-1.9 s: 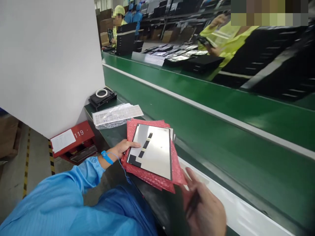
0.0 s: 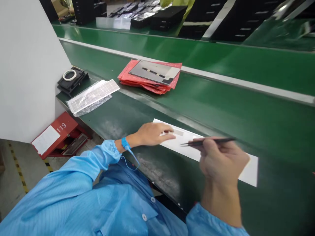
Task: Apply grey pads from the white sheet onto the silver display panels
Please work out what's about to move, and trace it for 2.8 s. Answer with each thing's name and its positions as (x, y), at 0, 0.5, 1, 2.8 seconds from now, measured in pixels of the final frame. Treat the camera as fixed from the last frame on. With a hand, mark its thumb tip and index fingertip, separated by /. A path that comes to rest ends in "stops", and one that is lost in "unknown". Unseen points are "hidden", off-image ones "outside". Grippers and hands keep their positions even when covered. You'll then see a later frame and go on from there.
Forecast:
black tweezers: (209, 142) (201, 130) (200, 130) outside
small grey pad: (179, 133) (179, 133) (174, 133) outside
left hand: (174, 141)/(174, 140) (170, 143)/(171, 133) (169, 142)/(172, 133) outside
right hand: (199, 138)/(202, 139) (195, 128)/(197, 131) (193, 130)/(196, 131) outside

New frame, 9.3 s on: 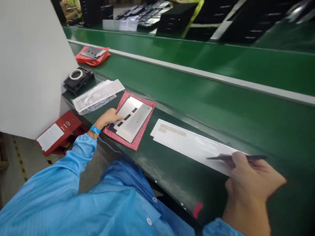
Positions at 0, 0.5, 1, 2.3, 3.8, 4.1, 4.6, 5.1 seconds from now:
black tweezers: (236, 157) (287, 193) (257, 154) (259, 154) outside outside (310, 178) (311, 176)
small grey pad: (182, 134) (182, 134) (182, 134) (182, 134) (301, 187) (292, 179) (275, 168) (276, 166)
left hand: (123, 119)/(119, 119) (203, 160)/(200, 150) (202, 161)/(205, 150) (204, 162)/(207, 151) (192, 155)/(191, 148) (187, 146)/(191, 142) (195, 147)/(194, 149) (196, 142)/(194, 146)
right hand: (233, 157)/(237, 158) (283, 185)/(289, 195) (248, 151)/(252, 154) (251, 154)/(256, 155) outside outside outside outside

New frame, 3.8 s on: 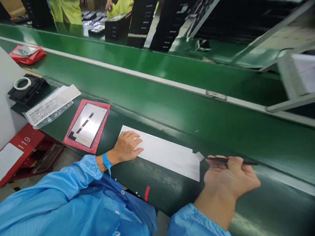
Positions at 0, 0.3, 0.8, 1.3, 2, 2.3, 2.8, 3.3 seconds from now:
black tweezers: (230, 161) (218, 156) (204, 148) (203, 146) (204, 139) (206, 139) (207, 142) (205, 145)
small grey pad: (199, 156) (198, 152) (192, 147) (192, 145) (192, 138) (193, 139) (194, 140) (191, 144)
left hand: (142, 149)/(141, 143) (138, 143)/(139, 138) (141, 143)/(141, 145) (140, 140)/(140, 143) (142, 136)/(142, 137) (143, 137)/(142, 138) (143, 138)/(142, 140) (143, 140)/(142, 143)
right hand: (231, 160)/(231, 160) (232, 147)/(228, 156) (221, 142)/(213, 145) (220, 137)/(209, 142) (225, 130)/(211, 137) (227, 130)/(212, 137) (226, 133)/(214, 140) (223, 137)/(214, 144)

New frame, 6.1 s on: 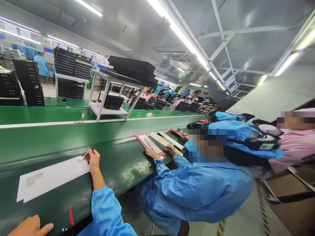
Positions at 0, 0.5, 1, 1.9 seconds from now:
black tweezers: (86, 156) (87, 156) (81, 158) (129, 159)
silver panel on red bubble sleeve: (150, 146) (150, 146) (150, 146) (112, 159)
small grey pad: (80, 161) (80, 161) (71, 170) (120, 166)
right hand: (89, 148)/(87, 152) (89, 148)/(87, 152) (82, 151)/(81, 156) (128, 158)/(129, 159)

